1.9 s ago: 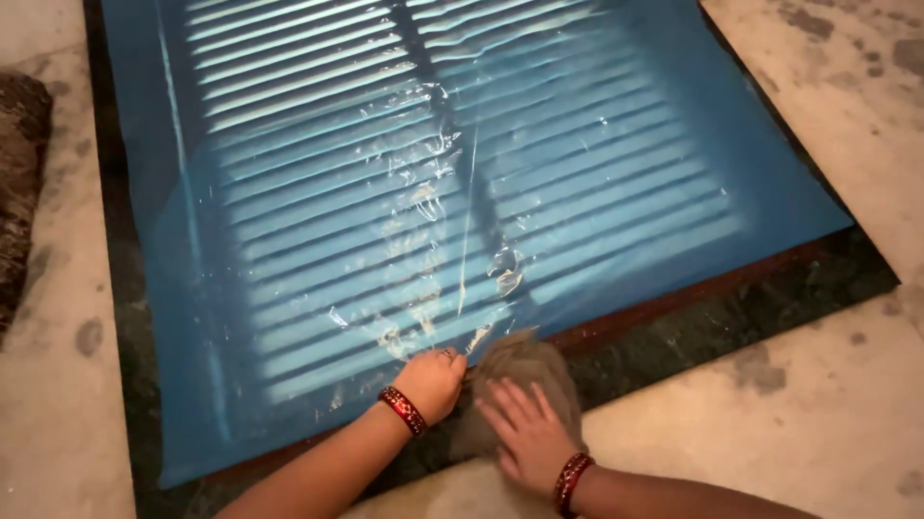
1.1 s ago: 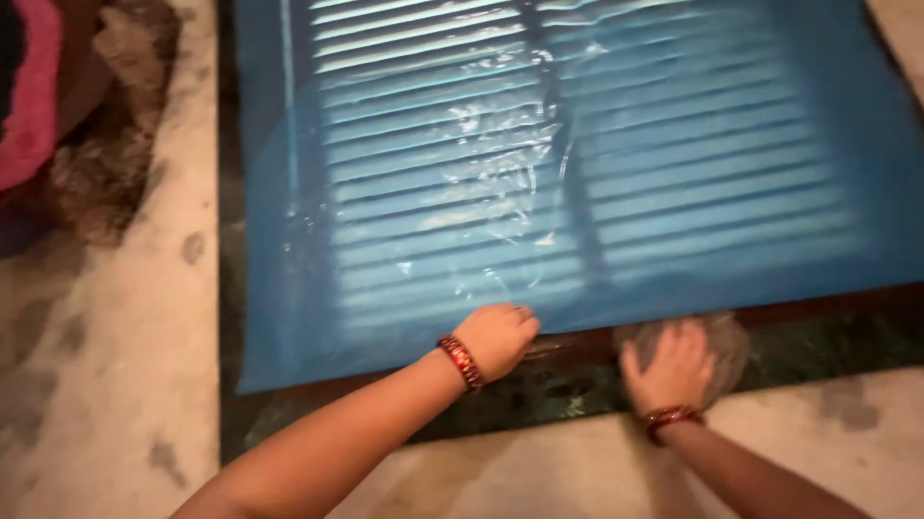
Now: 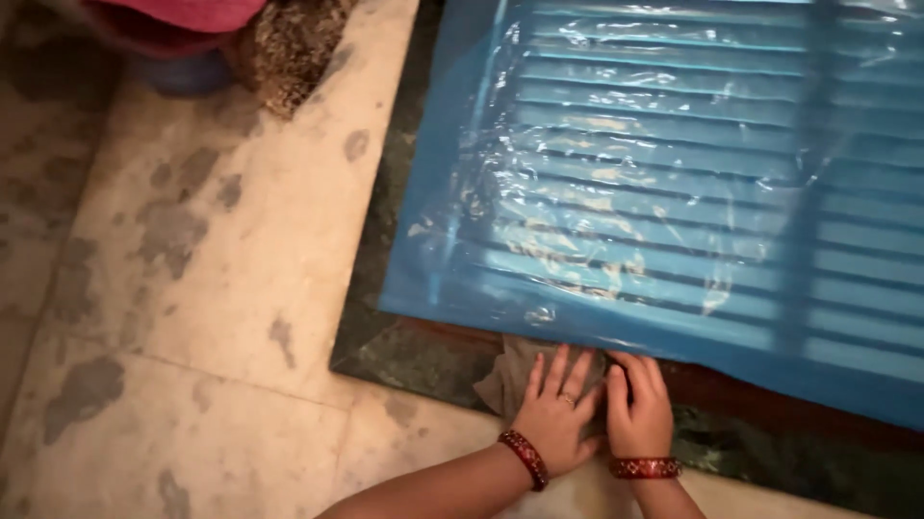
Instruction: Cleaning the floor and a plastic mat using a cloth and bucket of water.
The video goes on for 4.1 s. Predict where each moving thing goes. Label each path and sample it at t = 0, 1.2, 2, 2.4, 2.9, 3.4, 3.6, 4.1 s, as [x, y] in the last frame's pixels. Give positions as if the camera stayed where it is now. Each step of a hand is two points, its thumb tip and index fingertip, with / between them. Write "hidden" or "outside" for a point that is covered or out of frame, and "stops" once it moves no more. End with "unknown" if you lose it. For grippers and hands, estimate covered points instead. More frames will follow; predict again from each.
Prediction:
grey-brown cleaning cloth: [531, 382] [416, 252] [622, 391] [764, 372] [662, 444] [482, 436] [395, 423] outside
left hand: [599, 438]/[601, 371] [485, 283]/[478, 240] [562, 388]/[554, 360] [517, 349]/[485, 311] [515, 345]/[483, 306] [432, 362]/[413, 324] [351, 356]/[379, 341] outside
right hand: [618, 367]/[611, 352] [602, 387]/[630, 362] [566, 407]/[575, 359] [721, 373]/[735, 336] [602, 430]/[645, 395] [457, 473]/[444, 458] [395, 481]/[387, 463] [103, 465]/[166, 435]

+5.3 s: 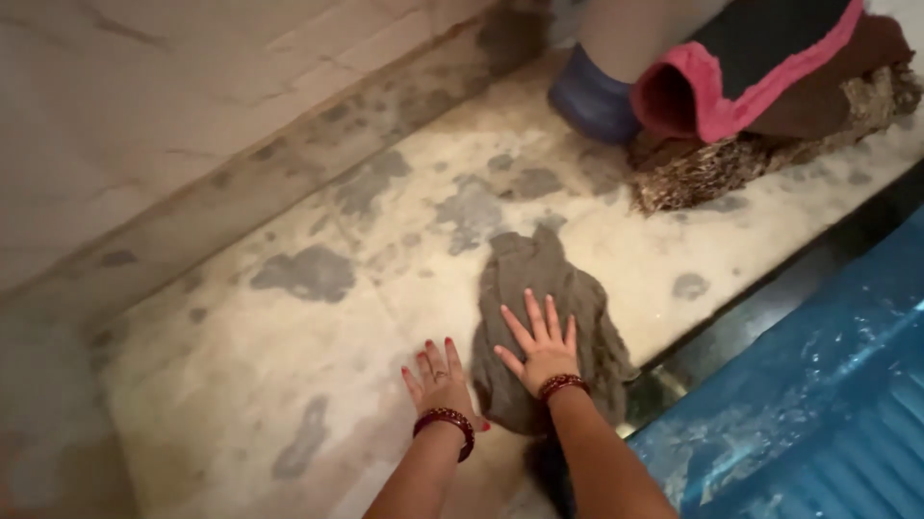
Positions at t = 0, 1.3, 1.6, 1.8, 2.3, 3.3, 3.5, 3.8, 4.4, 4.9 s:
grey-brown cleaning cloth: [546, 329] [534, 182] [431, 198] [430, 230] [643, 273] [530, 222] [524, 183] [281, 234] [360, 173] [416, 330]
left hand: [488, 431]/[444, 339] [495, 348]/[493, 316] unknown
right hand: [499, 349]/[507, 305] [486, 175]/[496, 143] [385, 240]/[374, 207] [429, 274]/[413, 246] [584, 299]/[598, 260] [500, 233]/[514, 195] [484, 173]/[506, 138] [236, 289]/[220, 251] [340, 181]/[334, 154] [401, 372]/[403, 339]

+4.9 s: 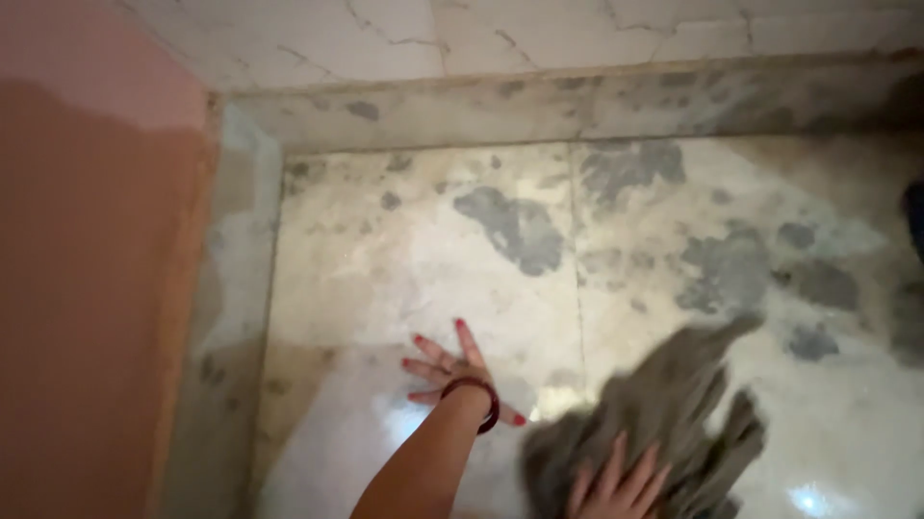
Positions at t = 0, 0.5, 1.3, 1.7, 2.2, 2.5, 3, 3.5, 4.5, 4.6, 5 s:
grey-brown cleaning cloth: [650, 432] outside outside outside outside outside outside [345, 428] [344, 227] [387, 237] [575, 352]
left hand: [528, 421]/[458, 321] [523, 436]/[458, 345] outside/[328, 462] [367, 518]/[385, 440] [393, 515]/[391, 431] [374, 468]/[363, 415] [300, 436]/[302, 402] [272, 459]/[269, 407] unknown
right hand: [595, 449]/[628, 426] outside/[591, 491] outside outside outside outside outside/[255, 507] [327, 450]/[326, 397] [327, 248]/[332, 208] [366, 247]/[377, 209] [538, 341]/[584, 322]

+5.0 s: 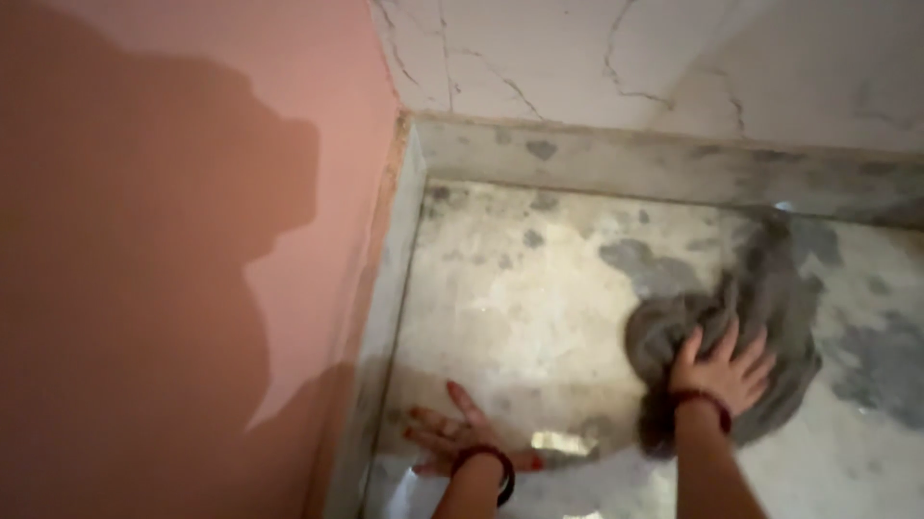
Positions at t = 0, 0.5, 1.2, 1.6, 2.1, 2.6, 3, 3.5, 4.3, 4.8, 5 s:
grey-brown cleaning cloth: [729, 346] [710, 408] [641, 434] [639, 494] outside outside outside outside outside outside outside
left hand: [547, 442]/[451, 365] [554, 433]/[449, 360] [530, 393]/[440, 353] [511, 384]/[439, 354] outside outside outside outside outside outside outside
right hand: [693, 334]/[736, 320] [649, 341]/[699, 322] [604, 439]/[628, 408] [536, 473]/[567, 431] outside outside outside outside outside outside outside

